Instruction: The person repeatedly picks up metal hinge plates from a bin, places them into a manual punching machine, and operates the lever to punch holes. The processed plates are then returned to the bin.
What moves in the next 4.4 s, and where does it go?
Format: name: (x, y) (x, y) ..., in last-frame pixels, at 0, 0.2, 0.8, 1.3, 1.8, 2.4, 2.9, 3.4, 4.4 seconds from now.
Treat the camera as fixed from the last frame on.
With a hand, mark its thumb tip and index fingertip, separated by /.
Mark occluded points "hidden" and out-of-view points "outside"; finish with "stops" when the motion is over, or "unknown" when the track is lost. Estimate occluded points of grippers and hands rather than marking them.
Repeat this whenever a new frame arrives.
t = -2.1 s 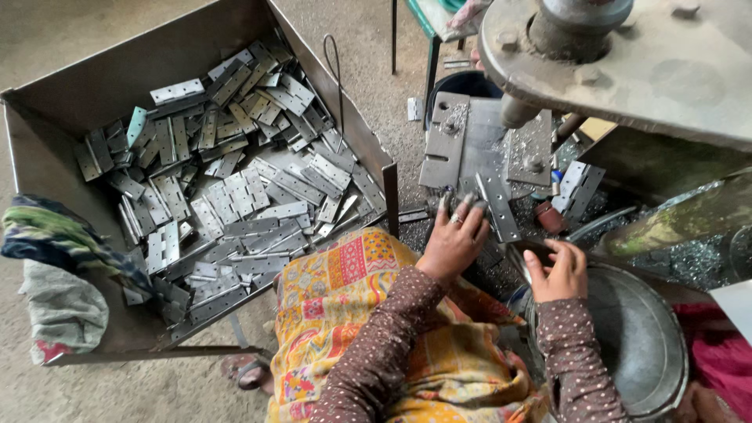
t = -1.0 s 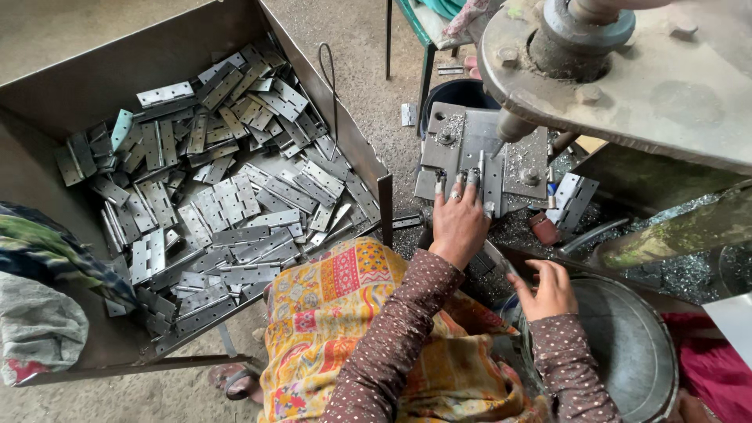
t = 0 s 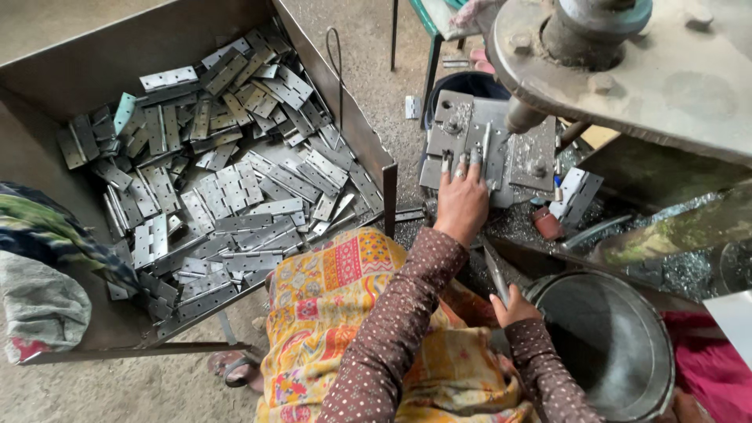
metal machine lever: (497, 277) (512, 265) (513, 266) (504, 271) (527, 262) (524, 261) (508, 262) stops
steel hinge: (485, 155) (491, 148) (498, 133) (493, 122) stops
steel hinge: hidden hidden hidden hidden hidden (244, 229) (356, 161) (487, 189) (486, 167)
left hand: (479, 191)/(476, 179) (484, 183)/(481, 173) (480, 184)/(481, 185) (481, 195)/(481, 187) (252, 224)/(248, 203) (232, 230)/(239, 223) (344, 188)/(359, 165) (503, 233)/(479, 197) (489, 198)/(476, 192)
right hand: (492, 297)/(509, 292) (506, 286)/(528, 285) (506, 286)/(525, 285) (496, 294)/(514, 293) (539, 265)/(556, 253) (535, 272)/(556, 266) (517, 277)/(536, 264) (515, 278)/(530, 263) (503, 294)/(525, 286)

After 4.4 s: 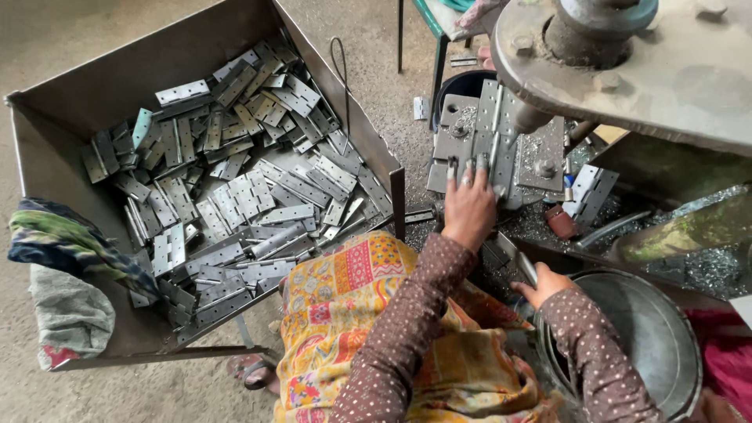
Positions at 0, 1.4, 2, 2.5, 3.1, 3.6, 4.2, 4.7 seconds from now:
metal machine lever: (522, 262) (511, 276) (508, 281) (520, 258) (523, 263) (523, 260) (507, 278) (512, 272)
steel hinge: (492, 162) (498, 134) (497, 124) (496, 178) (470, 165) (483, 181) (494, 167) (494, 151)
left hand: (496, 193)/(483, 187) (494, 169)/(491, 165) (484, 159)/(485, 159) (490, 227)/(491, 215) (504, 184)/(505, 177) (499, 212)/(471, 181) (497, 196)/(484, 178) (489, 178)/(484, 158)
right hand: (515, 290)/(538, 282) (508, 296)/(529, 286) (503, 300)/(523, 293) (530, 265)/(553, 253) (534, 267)/(555, 256) (534, 269)/(552, 256) (504, 293)/(523, 287) (508, 290)/(530, 286)

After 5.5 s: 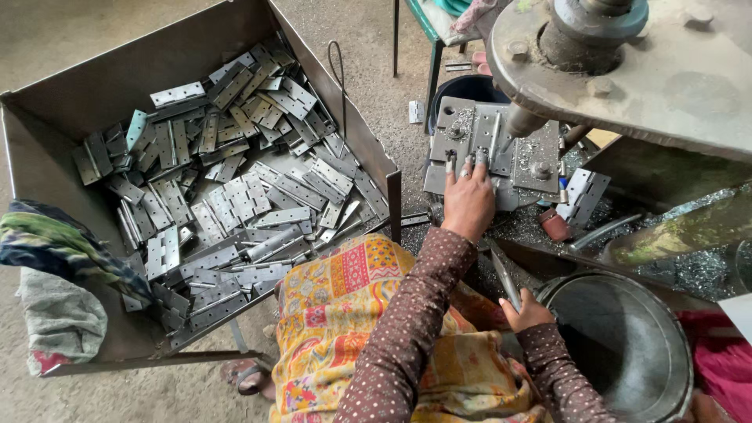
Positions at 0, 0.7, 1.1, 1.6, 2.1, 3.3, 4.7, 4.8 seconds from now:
metal machine lever: (506, 280) (513, 281) (532, 268) (537, 267) (531, 271) (509, 273) (501, 281) (500, 287)
steel hinge: (283, 216) (283, 216) (272, 233) (265, 214) (268, 231) (486, 182) (489, 146) (489, 150)
left hand: (484, 198)/(483, 190) (491, 204)/(489, 199) (301, 237)/(296, 211) (273, 227)/(283, 198) (275, 228)/(286, 207) (495, 209)/(479, 192) (484, 188)/(481, 173) (483, 190)/(479, 177)
right hand: (500, 306)/(519, 301) (502, 305)/(520, 303) (532, 283)/(549, 275) (534, 280)/(555, 275) (529, 285)/(548, 281) (511, 292)/(524, 277) (499, 300)/(520, 297) (495, 304)/(514, 302)

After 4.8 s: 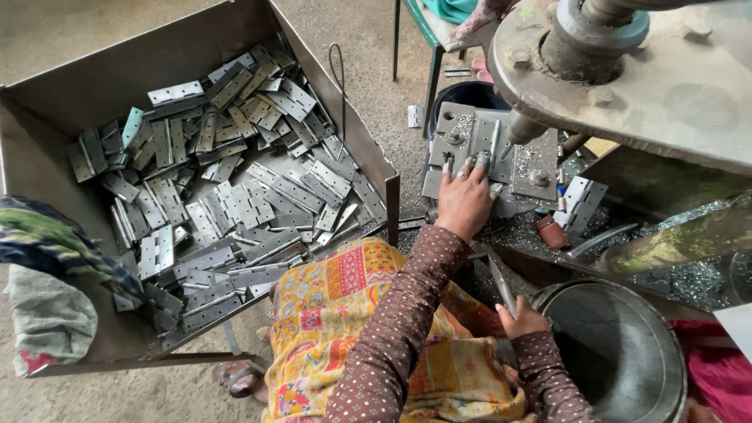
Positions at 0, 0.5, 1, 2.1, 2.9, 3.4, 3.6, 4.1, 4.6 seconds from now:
metal machine lever: (502, 286) (500, 283) (508, 261) (513, 268) (515, 266) (511, 283) (513, 279) stops
steel hinge: (493, 147) (487, 132) (486, 174) (487, 180) (487, 161) (494, 170) (499, 146) (495, 133) (489, 125)
left hand: (486, 188)/(481, 175) (480, 170)/(476, 161) (476, 226)/(474, 217) (499, 207)/(482, 187) (488, 191)/(479, 182) (491, 202)/(486, 185) (494, 187)/(489, 181) (487, 175)/(485, 171) (477, 204)/(474, 189)
right hand: (496, 302)/(515, 300) (497, 305)/(519, 303) (517, 274)/(537, 263) (526, 274)/(541, 265) (511, 291)/(532, 286) (508, 303)/(528, 298) (508, 299)/(528, 292) (515, 294)/(536, 292) (505, 298)/(519, 295)

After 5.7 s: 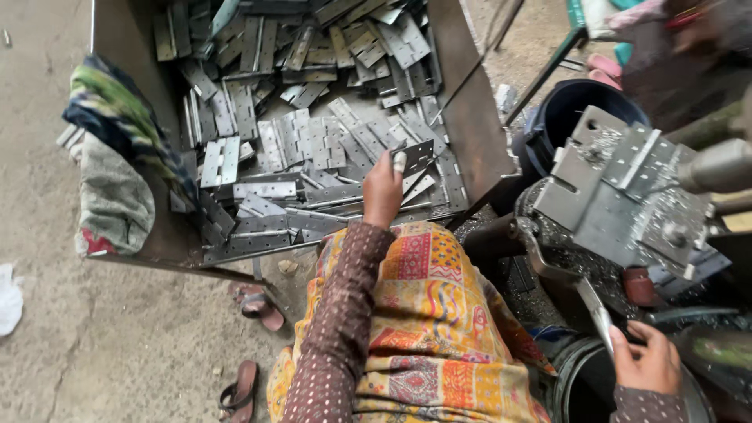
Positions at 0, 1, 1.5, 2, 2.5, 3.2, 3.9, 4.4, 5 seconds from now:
metal machine lever: (599, 317) (595, 313) (553, 320) (561, 312) (577, 312) (556, 314) (600, 315) (589, 313) (586, 313)
steel hinge: (411, 157) (581, 222) (590, 208) (595, 184) (606, 173) (610, 156) (586, 245) (534, 203) (583, 208)
left hand: (400, 160)/(394, 151) (606, 264)/(594, 237) (601, 247)/(595, 224) (595, 232)/(592, 221) (600, 220)/(598, 214) (603, 197)/(597, 196) (592, 291)/(605, 274) (609, 239)/(612, 219) (613, 258)/(599, 222)
right hand: (613, 331)/(636, 328) (599, 328)/(621, 320) (540, 335)/(562, 334) (551, 335)/(574, 338) (561, 333)/(585, 336) (546, 335)/(565, 342) (605, 329)/(634, 324) (600, 329)/(626, 324) (593, 329)/(618, 322)

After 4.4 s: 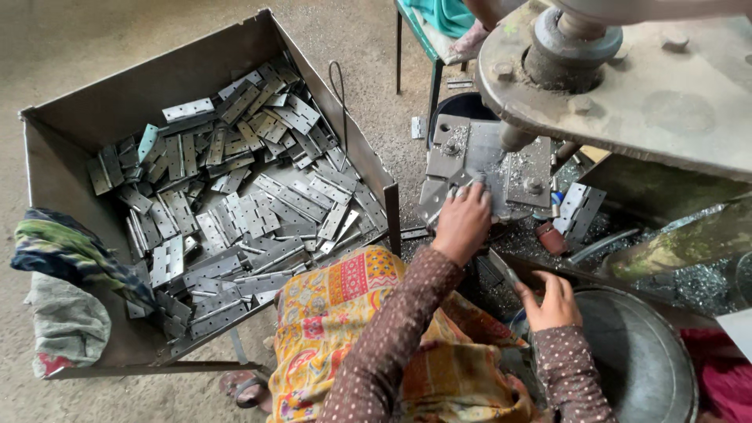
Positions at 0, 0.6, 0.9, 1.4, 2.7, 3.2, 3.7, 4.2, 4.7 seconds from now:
metal machine lever: (509, 274) (508, 274) (501, 291) (516, 279) (511, 292) (532, 282) (526, 278) (524, 279) (512, 279)
steel hinge: (447, 200) (481, 189) (482, 183) (483, 163) (493, 140) (481, 138) stops
steel hinge: hidden hidden hidden hidden hidden hidden (310, 245) (298, 230) (444, 219)
left hand: (487, 206)/(484, 189) (496, 220)/(476, 196) (489, 206)/(475, 196) (480, 196)/(475, 185) (487, 185)/(483, 186) (375, 213)/(362, 200) (338, 238)/(319, 222) (312, 226)/(298, 219) (425, 220)/(428, 208)
right hand: (520, 283)/(540, 271) (516, 286)/(536, 272) (498, 314)/(519, 304) (510, 301)/(529, 296) (507, 312)/(526, 313) (526, 305)/(545, 307) (519, 299)/(535, 305) (517, 300)/(533, 303) (505, 301)/(526, 297)

